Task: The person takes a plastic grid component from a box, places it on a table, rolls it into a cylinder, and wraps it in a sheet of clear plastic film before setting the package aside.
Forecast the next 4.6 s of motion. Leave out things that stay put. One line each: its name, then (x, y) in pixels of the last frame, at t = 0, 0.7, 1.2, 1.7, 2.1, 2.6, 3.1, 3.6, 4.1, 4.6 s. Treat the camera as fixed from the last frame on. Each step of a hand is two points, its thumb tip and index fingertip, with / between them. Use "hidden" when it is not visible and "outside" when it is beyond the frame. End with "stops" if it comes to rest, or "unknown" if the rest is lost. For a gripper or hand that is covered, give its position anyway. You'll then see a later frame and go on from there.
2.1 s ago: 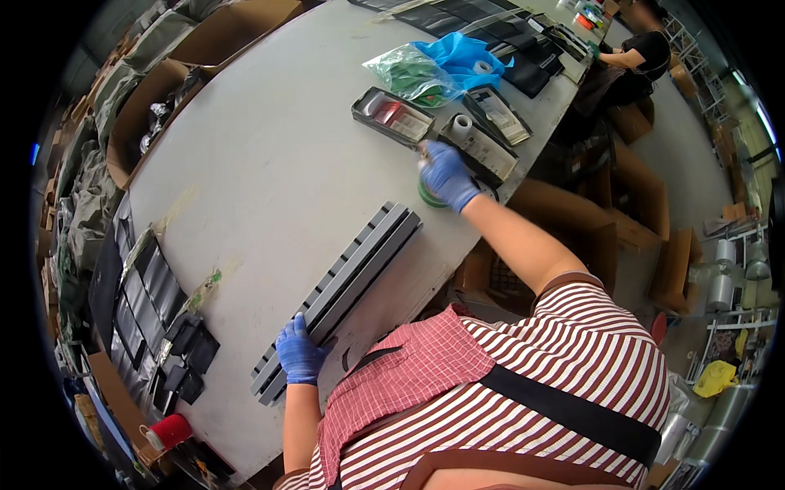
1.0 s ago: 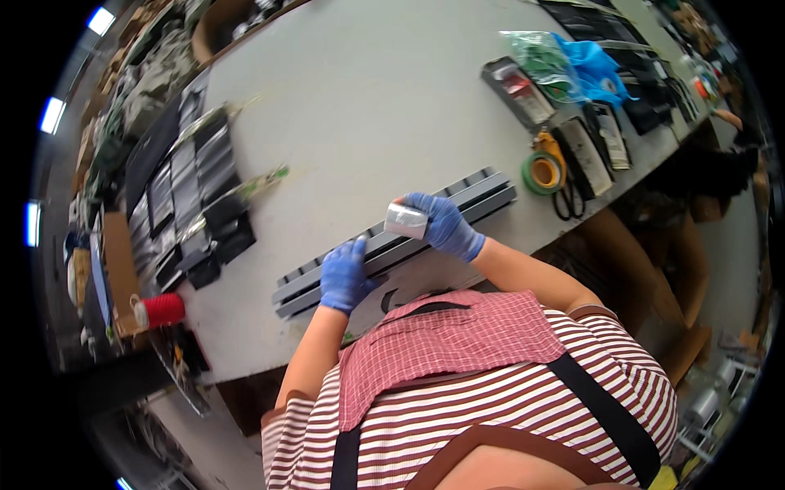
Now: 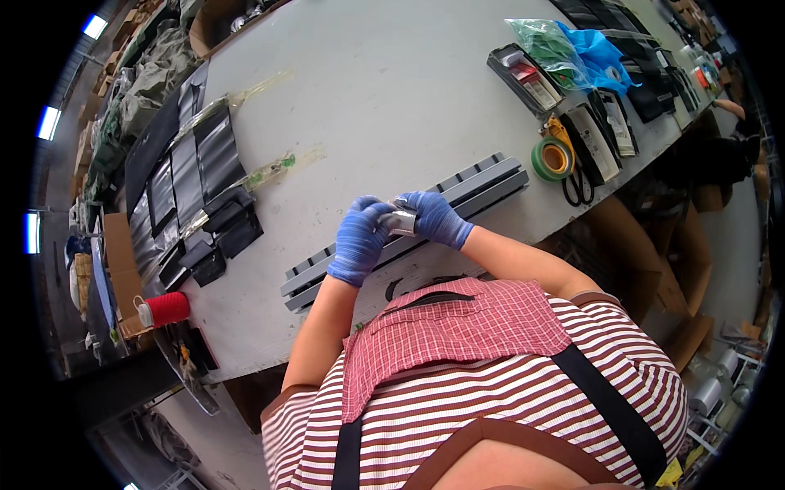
bundle of gray slotted plastic strips: (406, 240) (406, 240) (406, 240) (412, 231) (406, 235) (374, 187) (407, 207) (384, 174) (386, 189) (375, 185)
small roll of clear stretch film: (400, 219) (378, 209) (398, 226) (421, 264) (396, 213) (370, 169) (417, 247) (370, 210) (355, 197) (477, 206)
left hand: (395, 221)/(390, 197) (370, 210)/(373, 190) (398, 215)/(401, 209) (390, 223)/(387, 215) (393, 261)/(372, 226) (371, 205)/(355, 171) (385, 240)/(369, 218) (370, 206)/(354, 192) (373, 233)/(359, 210) (359, 221)/(344, 197)
right hand: (395, 221)/(392, 205) (404, 198)/(395, 181) (389, 226)/(390, 173) (413, 262)/(408, 205) (394, 218)/(385, 186) (371, 173)/(361, 160) (408, 251)/(398, 240) (369, 212)/(358, 199) (351, 206)/(344, 195) (468, 221)/(462, 206)

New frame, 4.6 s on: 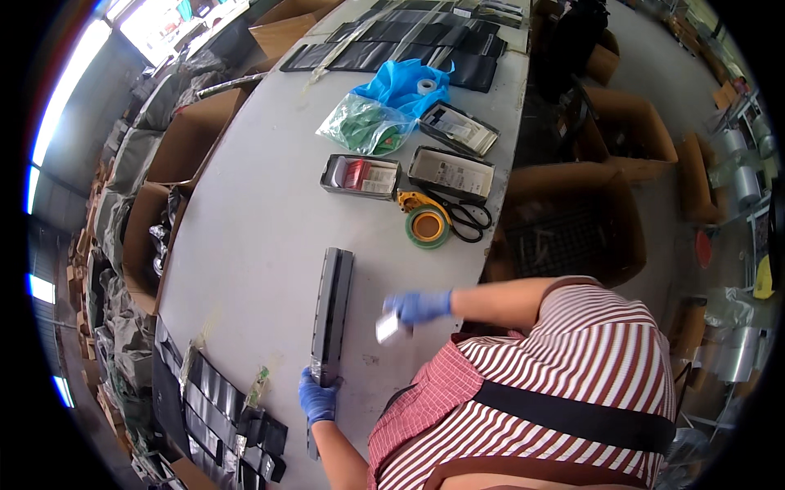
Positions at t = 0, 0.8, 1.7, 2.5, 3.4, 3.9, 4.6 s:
bundle of gray slotted plastic strips: (326, 353) (320, 346) (311, 359) stops
small roll of clear stretch film: (391, 328) (428, 160) hidden hidden hidden hidden hidden
white cylindrical plastic container: hidden hidden hidden (431, 249) (423, 211) (432, 206) (417, 201)
left hand: (339, 381)/(316, 372) (325, 378)/(291, 364) (422, 429)/(400, 428) (486, 389)/(478, 388) (423, 377)/(415, 375) (434, 365)/(425, 362) (447, 371)/(441, 370)
right hand: (403, 333)/(391, 325) (505, 112)/(508, 102) (539, 329)/(535, 324) (459, 291)/(457, 285) (425, 224)/(427, 220) (419, 211)/(422, 199) (411, 194)/(419, 182)

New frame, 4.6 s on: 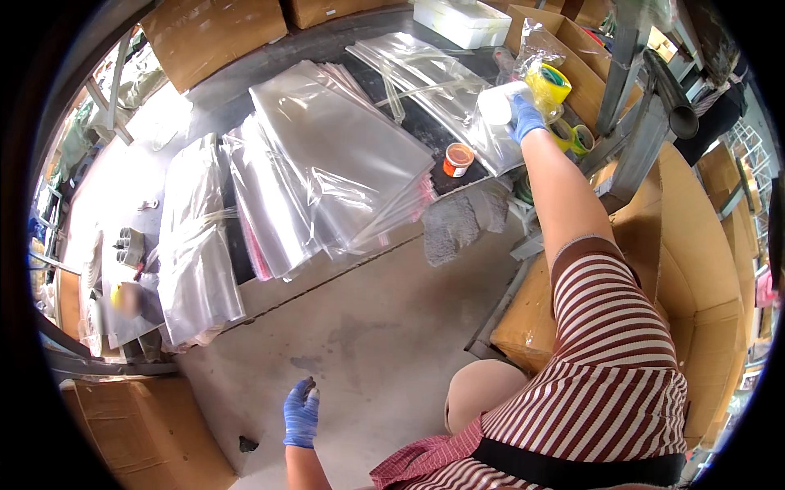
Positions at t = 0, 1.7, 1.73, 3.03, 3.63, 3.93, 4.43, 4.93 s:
white cylindrical plastic container: (504, 104) (355, 152) (355, 152) (355, 152) (355, 152) hidden hidden hidden
clear plastic film sheet: (429, 92) (440, 88) (443, 86) (449, 85) (393, 140) outside hidden hidden
left hand: (316, 390)/(311, 379) (337, 399)/(332, 387) (338, 397)/(332, 385) (351, 359)/(345, 342) (346, 353)/(335, 327) outside/(292, 465) unknown
right hand: (502, 89)/(520, 99) (478, 102)/(488, 105) (483, 103)/(493, 106) (436, 55)/(442, 57) (363, 304)/(349, 262) unknown

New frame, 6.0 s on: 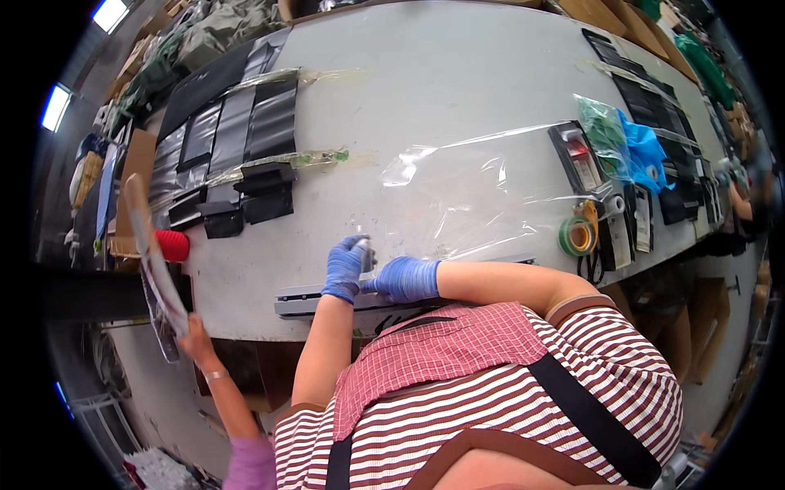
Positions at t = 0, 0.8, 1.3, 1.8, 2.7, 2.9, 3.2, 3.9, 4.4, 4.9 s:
clear plastic film sheet: (472, 202) (393, 175) (413, 150) (428, 185) (434, 200) (436, 201) (446, 222) (419, 192) (416, 190) (411, 190)
left hand: (364, 235)/(367, 232) (318, 237)/(317, 229) (410, 234)/(406, 227) (392, 228)/(384, 194) (382, 254)/(371, 215) (383, 252)/(375, 212) (384, 251)/(371, 212) (321, 226)/(310, 221) (317, 235)/(319, 237) (308, 262)/(311, 258)
right hand: (388, 292)/(368, 285) (427, 244)/(430, 238) (388, 200)/(393, 185) (465, 240)/(449, 241) (436, 152)/(429, 133) (452, 145)/(451, 124) (541, 213)/(558, 218) (550, 215)/(551, 215) (550, 209)/(550, 209) (548, 198)/(548, 197)

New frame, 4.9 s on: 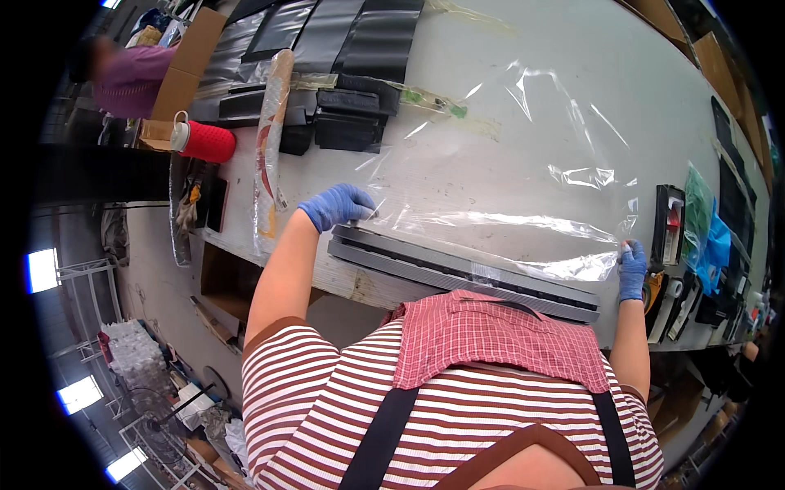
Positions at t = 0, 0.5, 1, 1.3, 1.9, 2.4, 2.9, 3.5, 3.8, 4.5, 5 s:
clear plastic film sheet: (509, 178) (505, 147) (505, 143) (509, 156) (522, 174) (516, 179) (498, 176) (517, 193) (517, 189) (495, 177) (518, 183)
left hand: (372, 215)/(375, 211) (367, 196)/(371, 192) (386, 180)/(385, 174) (379, 201)/(381, 183) (352, 187)/(353, 185) (351, 200)/(354, 200) (347, 212)/(347, 213) (326, 214)/(330, 209) (322, 213)/(327, 208) (329, 234)/(340, 217) (328, 248)/(335, 225)
right hand: (623, 242)/(623, 241) (626, 233)/(626, 231) (612, 233)/(612, 234) (615, 227)/(615, 230) (596, 258)/(596, 257) (604, 266)/(602, 268) (607, 266)/(606, 270) (595, 281)/(592, 280) (588, 287)/(587, 284) (591, 310)/(586, 300) (582, 311)/(579, 299)

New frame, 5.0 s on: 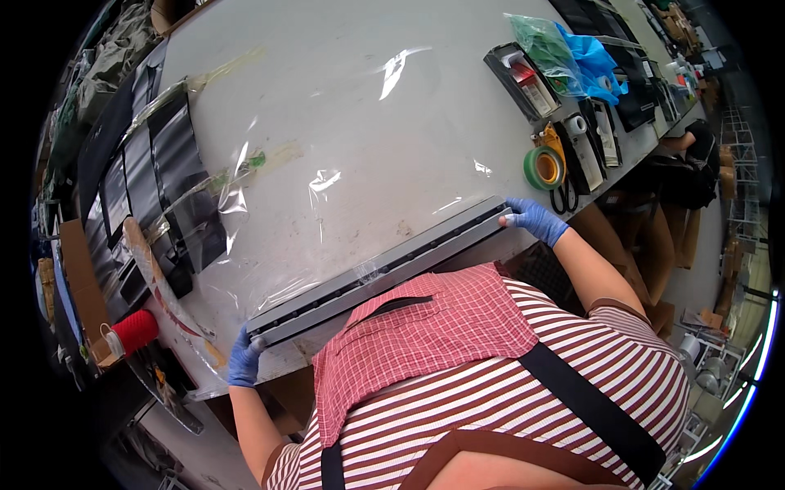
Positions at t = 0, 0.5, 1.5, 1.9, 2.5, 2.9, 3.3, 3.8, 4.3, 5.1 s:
bundle of gray slotted plastic strips: (374, 276) (358, 251) (355, 226) (370, 261) (357, 259) (340, 252) (357, 267) (375, 272) (373, 279) (394, 249)
clear plastic film sheet: (350, 171) (335, 154) (336, 155) (347, 186) (342, 197) (325, 200) (342, 209) (353, 213) (347, 229) (372, 205)
left hand: (261, 343)/(257, 320) (232, 289)/(239, 311) (346, 252)/(335, 204) (370, 275)/(359, 230) (274, 277)/(271, 258) (351, 264)/(330, 224) (343, 283)/(319, 267) (281, 287)/(278, 287) (243, 306)/(243, 307) (331, 306)/(309, 271)
right hand: (501, 220)/(494, 211) (468, 163)/(486, 184) (477, 199)/(474, 194) (406, 246)/(379, 222) (412, 238)/(380, 209) (397, 226)/(358, 195) (400, 239)/(367, 231) (418, 249)/(381, 237) (419, 257)/(381, 233) (458, 225)/(428, 191)

